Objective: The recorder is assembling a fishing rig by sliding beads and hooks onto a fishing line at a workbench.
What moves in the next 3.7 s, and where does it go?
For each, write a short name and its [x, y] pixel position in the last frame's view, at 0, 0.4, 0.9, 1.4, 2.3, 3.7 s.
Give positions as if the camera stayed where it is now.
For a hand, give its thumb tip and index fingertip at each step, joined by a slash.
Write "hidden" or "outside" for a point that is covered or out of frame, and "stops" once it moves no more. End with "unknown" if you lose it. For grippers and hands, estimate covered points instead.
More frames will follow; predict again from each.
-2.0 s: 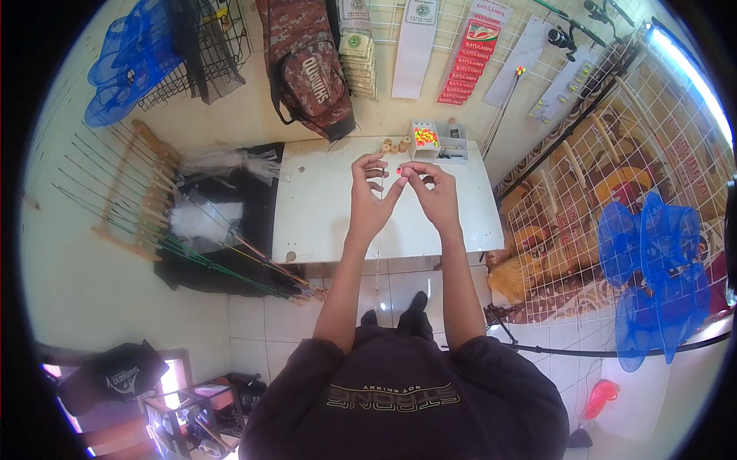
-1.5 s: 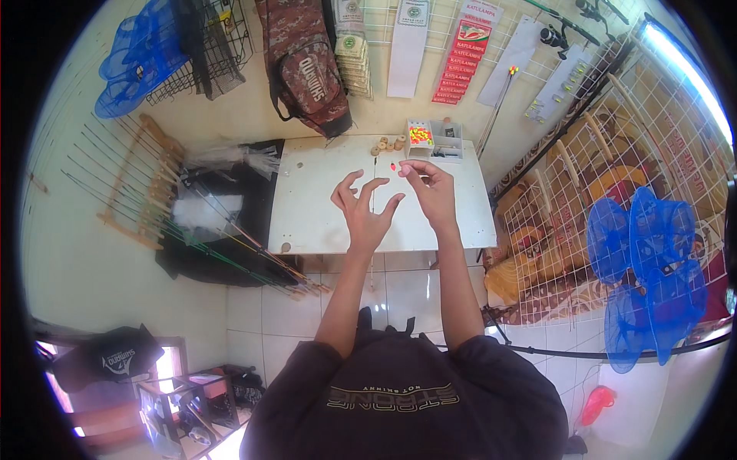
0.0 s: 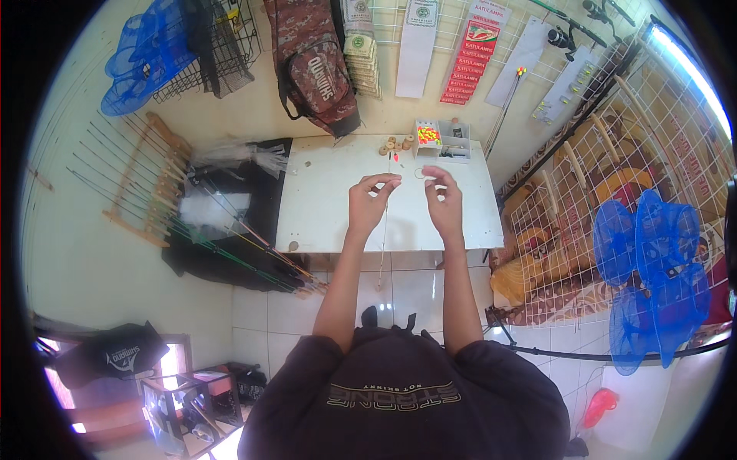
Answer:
thin cream fishing rod: [385, 216] [383, 210] [379, 202] [375, 201] [368, 207] [370, 206]
small red fishing float: [395, 159] [391, 155] [392, 150] [385, 152] [383, 175] [381, 169]
left hand: [398, 182]/[398, 179] [392, 180]/[394, 176] [387, 171]/[391, 168] [382, 160]/[375, 153] stops
right hand: [426, 183]/[427, 167] [414, 182]/[412, 180] [439, 152]/[438, 147] [415, 151]/[412, 141] [392, 157]/[395, 152] [389, 154]/[390, 150]

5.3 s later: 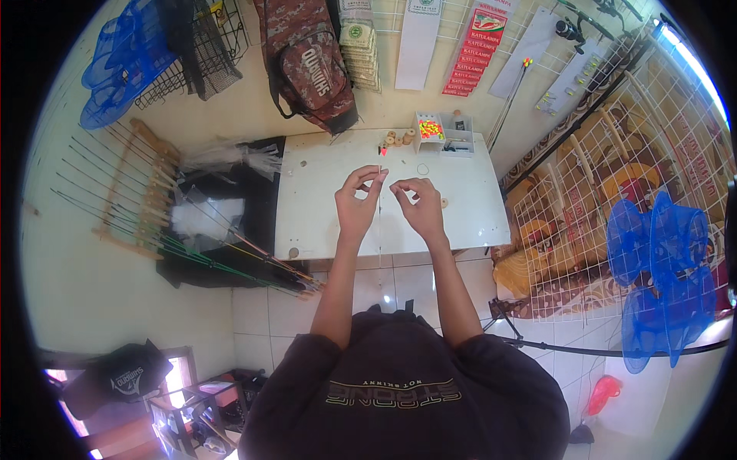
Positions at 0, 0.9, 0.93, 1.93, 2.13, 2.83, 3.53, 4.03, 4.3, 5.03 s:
small red fishing float: [383, 152] [383, 145] [382, 143] [386, 128] [388, 128] [389, 123] [407, 132] [405, 131] [402, 131] [408, 129]
left hand: [383, 177]/[376, 168] [382, 200]/[381, 193] [382, 199]/[381, 193] [384, 207]/[378, 198] [386, 207]/[382, 197] [388, 205]/[383, 196] [392, 207]/[391, 201] stops
right hand: [395, 190]/[395, 188] [390, 211]/[391, 211] [390, 211]/[390, 211] [390, 219]/[392, 217] [392, 219]/[393, 217] [398, 204]/[396, 202] [401, 198]/[398, 195] [398, 199]/[396, 198] stops

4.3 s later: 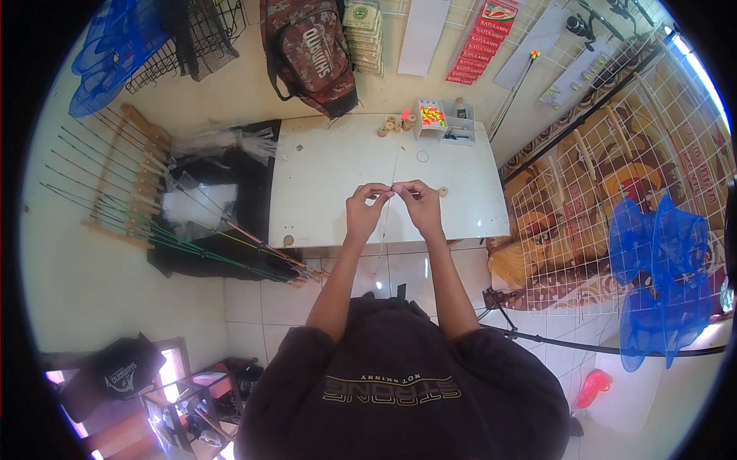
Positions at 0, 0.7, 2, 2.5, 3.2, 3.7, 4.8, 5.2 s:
small red fishing float: [405, 116] [412, 115] [401, 118] [408, 123] [400, 120] [390, 113] [377, 110] [383, 118]
left hand: [391, 194]/[387, 188] [392, 196]/[390, 192] [393, 201]/[394, 196] [395, 205]/[395, 198] [392, 204]/[391, 199] [388, 196]/[383, 185] [380, 183]/[376, 181] [382, 185]/[379, 182]
right hand: [397, 188]/[396, 187] [398, 191]/[397, 186] [405, 196]/[403, 189] [402, 199]/[399, 196] [398, 199]/[395, 199] [400, 195]/[398, 194] [418, 179]/[417, 180] [413, 178]/[412, 176]

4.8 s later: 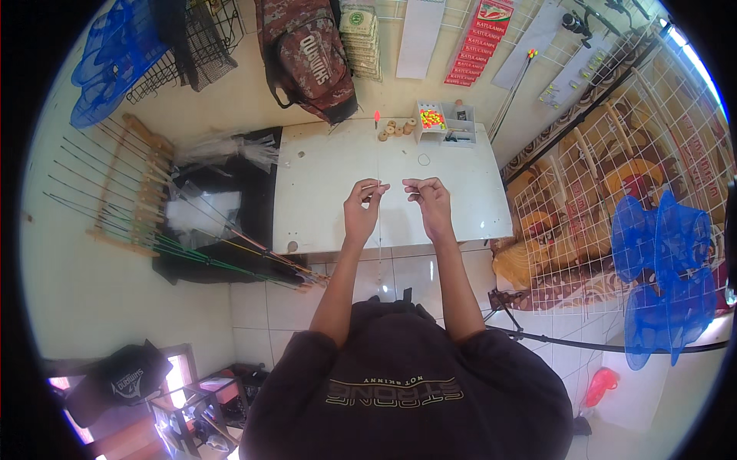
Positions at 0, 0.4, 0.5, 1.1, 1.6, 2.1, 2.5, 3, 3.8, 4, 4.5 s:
small red fishing float: [377, 115] [383, 123] [385, 124] [383, 119] [392, 119] [387, 119] [397, 120] stops
right hand: [419, 183]/[418, 184] [414, 182]/[413, 180] [412, 182]/[413, 178] [415, 183]/[412, 180] [411, 184]/[405, 183] [417, 180]/[412, 181] [410, 183]/[406, 177] [405, 173]/[402, 174] [398, 174]/[394, 177] [395, 174]/[391, 177] [392, 182]/[389, 181]

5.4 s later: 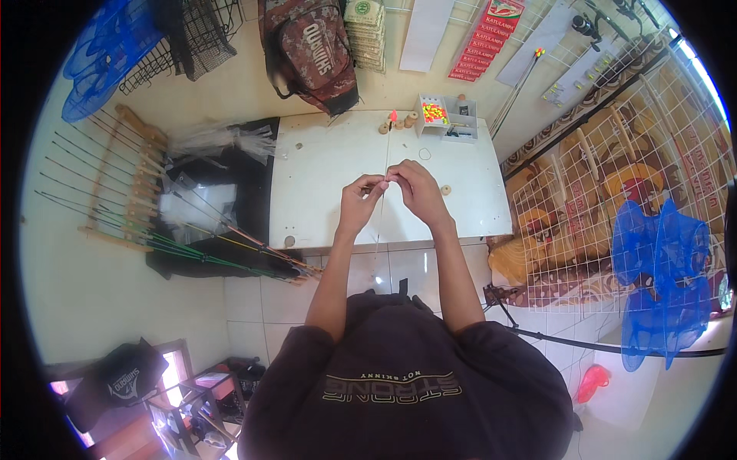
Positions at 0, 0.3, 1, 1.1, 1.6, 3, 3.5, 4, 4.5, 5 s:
right hand: [396, 179]/[393, 176] [399, 179]/[396, 174] [402, 178]/[398, 174] [401, 179]/[398, 175] [399, 180]/[396, 176] [399, 196]/[398, 192] [403, 202]/[401, 201] [405, 206]/[403, 205] [402, 207]/[402, 205] [397, 207]/[398, 200]

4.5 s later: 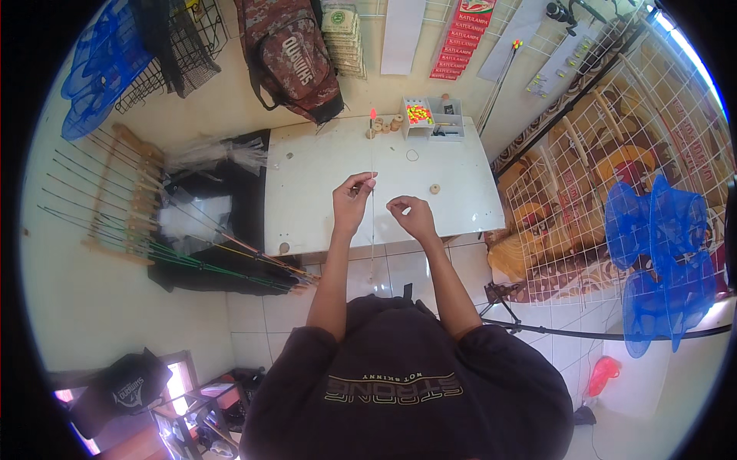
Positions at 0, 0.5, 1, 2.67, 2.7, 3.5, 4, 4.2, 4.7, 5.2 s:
thin cream fishing rod: [373, 191] [375, 191] [380, 190] [396, 154] [395, 151] [396, 145] [377, 139] [369, 136] [340, 122] [307, 94]
small red fishing float: [373, 114] [379, 114] [391, 114] hidden hidden hidden hidden hidden hidden hidden
left hand: [374, 181]/[373, 175] [376, 182]/[375, 174] [380, 182]/[379, 173] [391, 210]/[393, 201] [391, 210]/[393, 202] [389, 189]/[386, 174] [383, 175]/[385, 171] [379, 169]/[381, 166] [359, 147]/[362, 144] [362, 152]/[361, 150]
right hand: [391, 208]/[390, 206] [385, 208]/[385, 201] [378, 203]/[376, 201] [390, 173]/[386, 168] [391, 169]/[387, 163] [388, 179]/[383, 174] [389, 185]/[385, 164] [381, 199]/[379, 193] [375, 185]/[371, 182] [377, 166]/[376, 160]

